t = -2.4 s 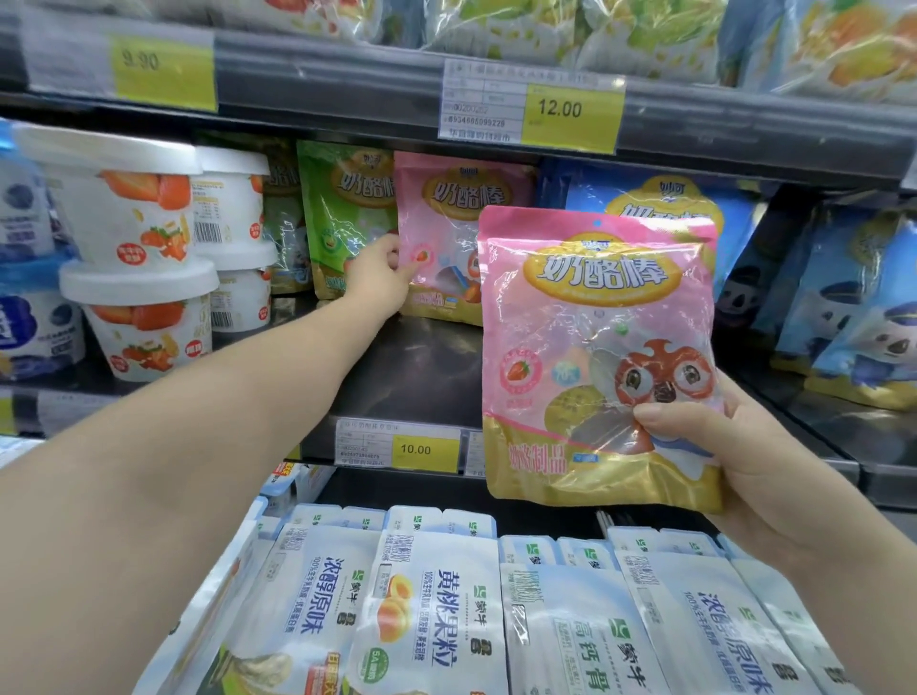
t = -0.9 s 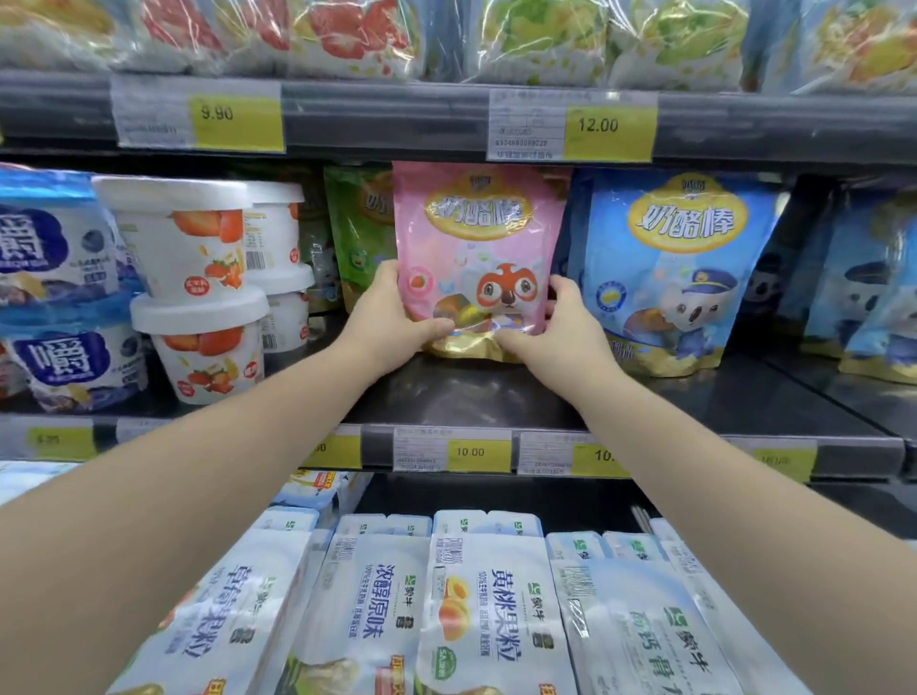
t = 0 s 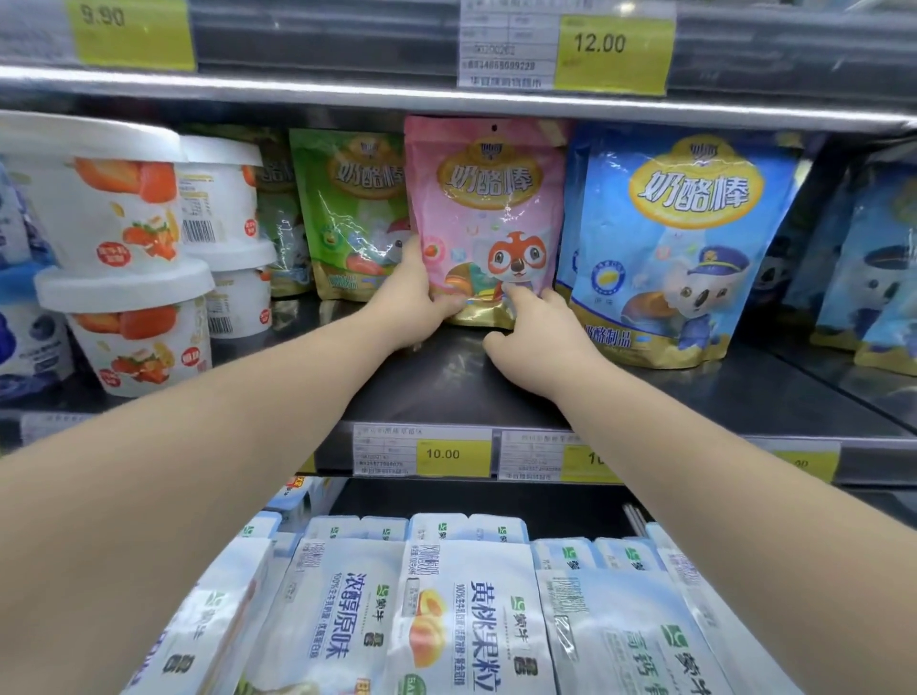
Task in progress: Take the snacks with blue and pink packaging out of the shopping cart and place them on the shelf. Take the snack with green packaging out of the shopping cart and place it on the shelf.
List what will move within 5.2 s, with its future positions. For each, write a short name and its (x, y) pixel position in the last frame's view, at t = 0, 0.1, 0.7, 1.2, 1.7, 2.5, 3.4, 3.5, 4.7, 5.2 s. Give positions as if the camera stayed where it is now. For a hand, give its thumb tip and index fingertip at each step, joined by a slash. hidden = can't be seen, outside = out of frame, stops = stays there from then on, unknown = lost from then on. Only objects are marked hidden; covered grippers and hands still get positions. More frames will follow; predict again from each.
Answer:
pink cheese stick pouch: (486, 222) (483, 221) (470, 227) (475, 229) (475, 232) (482, 232) (480, 303) stops
left hand: (462, 299)/(428, 245) (459, 300)/(425, 248) (392, 299)/(407, 285) (421, 253)/(425, 249) (425, 263)/(398, 271) (410, 307)/(377, 262) (304, 368)/(283, 323) (194, 308)/(187, 288) unknown
right hand: (492, 330)/(508, 282) (492, 331)/(509, 284) (490, 333)/(505, 281) (482, 332)/(492, 309) (490, 335)/(492, 312) (505, 334)/(505, 315) (413, 354)/(399, 312) (371, 287)/(358, 256) unknown

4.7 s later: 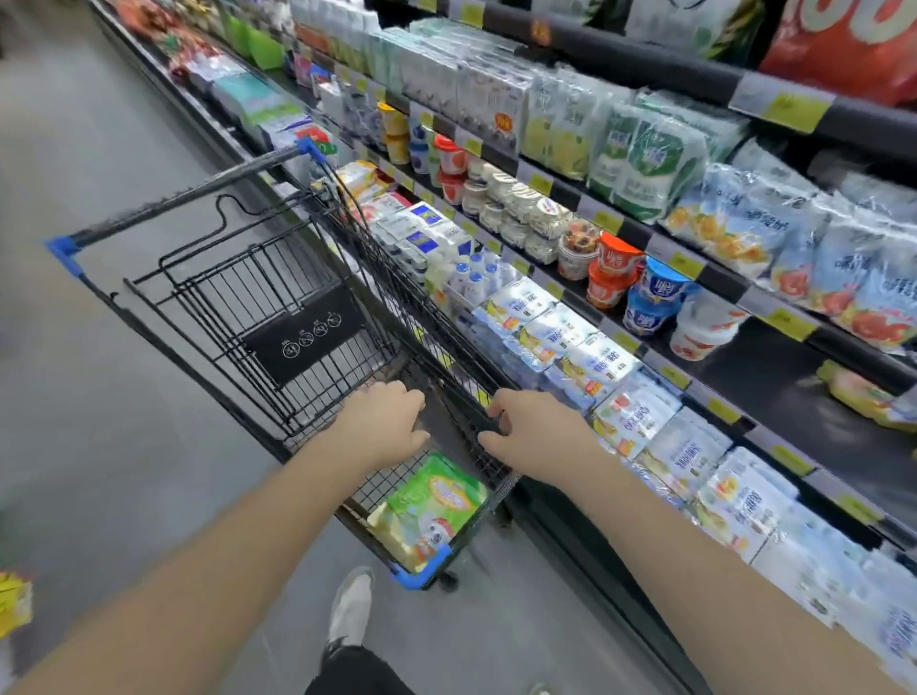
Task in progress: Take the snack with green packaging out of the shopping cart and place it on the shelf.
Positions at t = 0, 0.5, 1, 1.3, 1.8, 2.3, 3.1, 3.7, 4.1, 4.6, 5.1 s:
green cheese stick pouch: (427, 512) (427, 512) (427, 512) (427, 512) (430, 508) (414, 495) (379, 437) (367, 428) (382, 383) (466, 342) (557, 418)
green cheese stick pouch: hidden hidden hidden hidden hidden (446, 499) (434, 504) (424, 494) (464, 431) (545, 409) (686, 540)
left hand: (429, 430)/(417, 407) (376, 418)/(382, 405) (382, 451)/(388, 437) (392, 473)/(398, 457) (411, 511)/(396, 508) (383, 494)/(395, 487) (347, 435)/(363, 429) (338, 427)/(355, 420) (346, 381)/(365, 385) (413, 361)/(439, 347) (517, 411)/(545, 405)
right hand: (480, 427)/(491, 409) (426, 430)/(443, 425) (426, 472)/(440, 466) (430, 490)/(443, 483) (438, 505)/(456, 497) (430, 514)/(450, 510) (416, 506)/(451, 535) (408, 504)/(427, 507) (441, 453)/(449, 448) (513, 439)/(529, 427) (687, 565)/(686, 552)

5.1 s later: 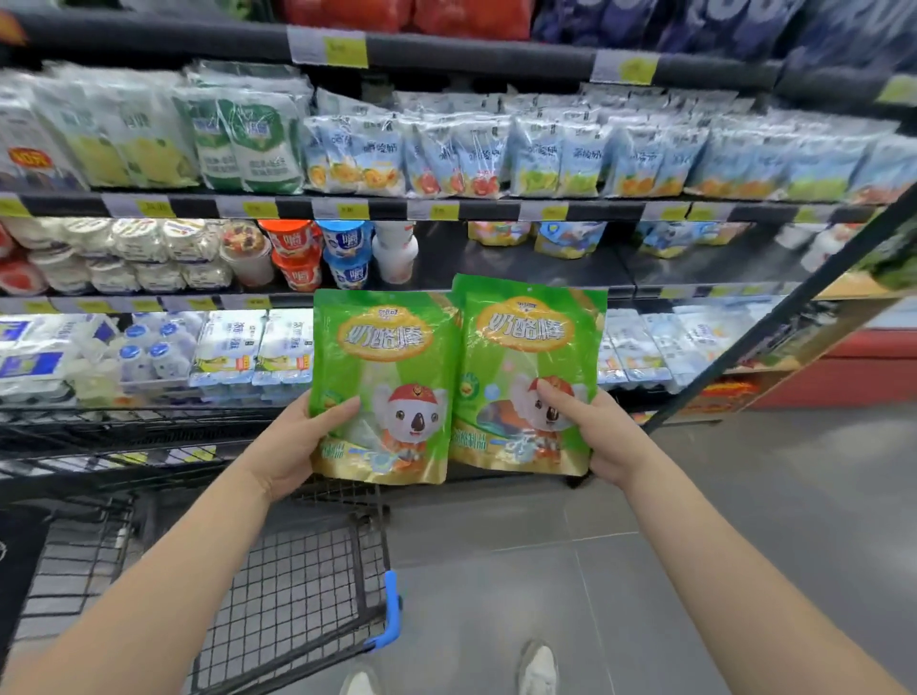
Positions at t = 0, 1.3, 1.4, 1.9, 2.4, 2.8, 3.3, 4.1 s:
green cheese stick pouch: (384, 387) (463, 275) (462, 267) (459, 255) (453, 243) (450, 228) (447, 210) (451, 202)
green cheese stick pouch: (524, 377) (540, 267) (537, 260) (530, 254) (530, 252) stops
left hand: (365, 404)/(369, 386) (455, 289)/(450, 284) (454, 283)/(449, 276) (453, 265)/(445, 259) (446, 249)/(446, 242) (444, 237)/(441, 237) (444, 221)/(439, 208) (444, 222)/(440, 206)
right hand: (540, 387)/(527, 384) (545, 276)/(544, 274) (543, 263)/(545, 260) (537, 259)/(535, 254) (536, 258)/(537, 256) (535, 257)/(529, 251) stops

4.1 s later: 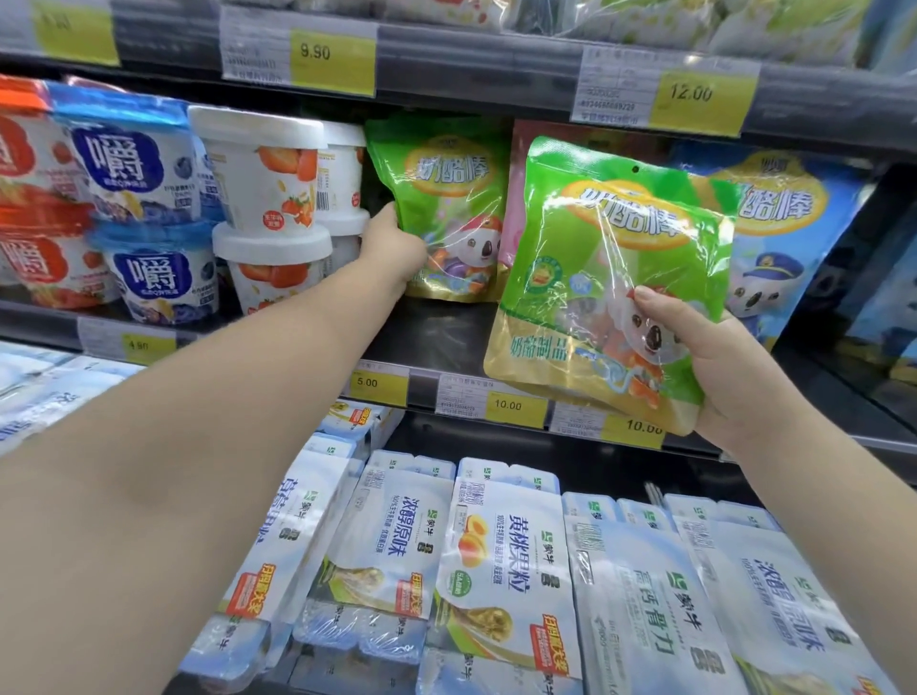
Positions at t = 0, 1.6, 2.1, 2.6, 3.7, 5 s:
pink cheese stick pouch: (524, 201) (524, 201) (524, 201) (524, 201) (524, 201) (599, 228)
green cheese stick pouch: (446, 209) (451, 200) (444, 201) (399, 181) hidden hidden
green cheese stick pouch: (613, 284) (608, 290) (599, 296) (518, 247) (437, 217) (443, 211)
left hand: (426, 247)/(424, 219) (504, 282)/(511, 282) (502, 300)/(502, 273) (404, 213)/(434, 244) (424, 291)/(363, 219) (547, 310)/(542, 298)
right hand: (636, 295)/(613, 297) (637, 300)/(616, 293) (625, 299)/(603, 295) (522, 235)/(542, 249) (470, 303)/(482, 295) (569, 301)/(561, 318)

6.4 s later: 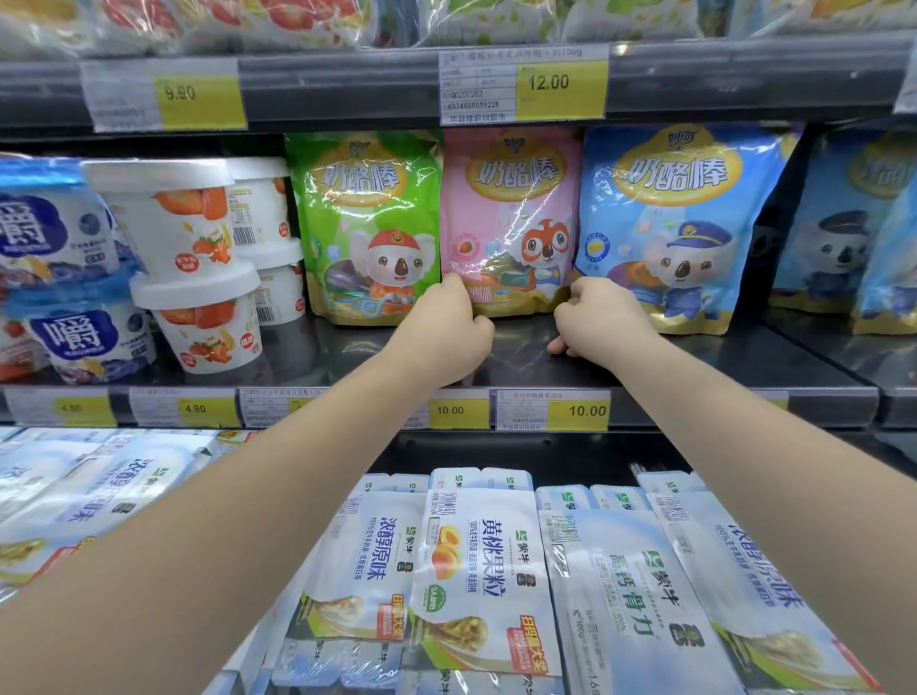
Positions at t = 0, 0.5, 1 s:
left hand: (472, 313)/(462, 308) (483, 318)/(448, 264) (477, 324)/(463, 301)
right hand: (576, 308)/(563, 307) (570, 308)/(564, 304) (556, 321)/(556, 305)

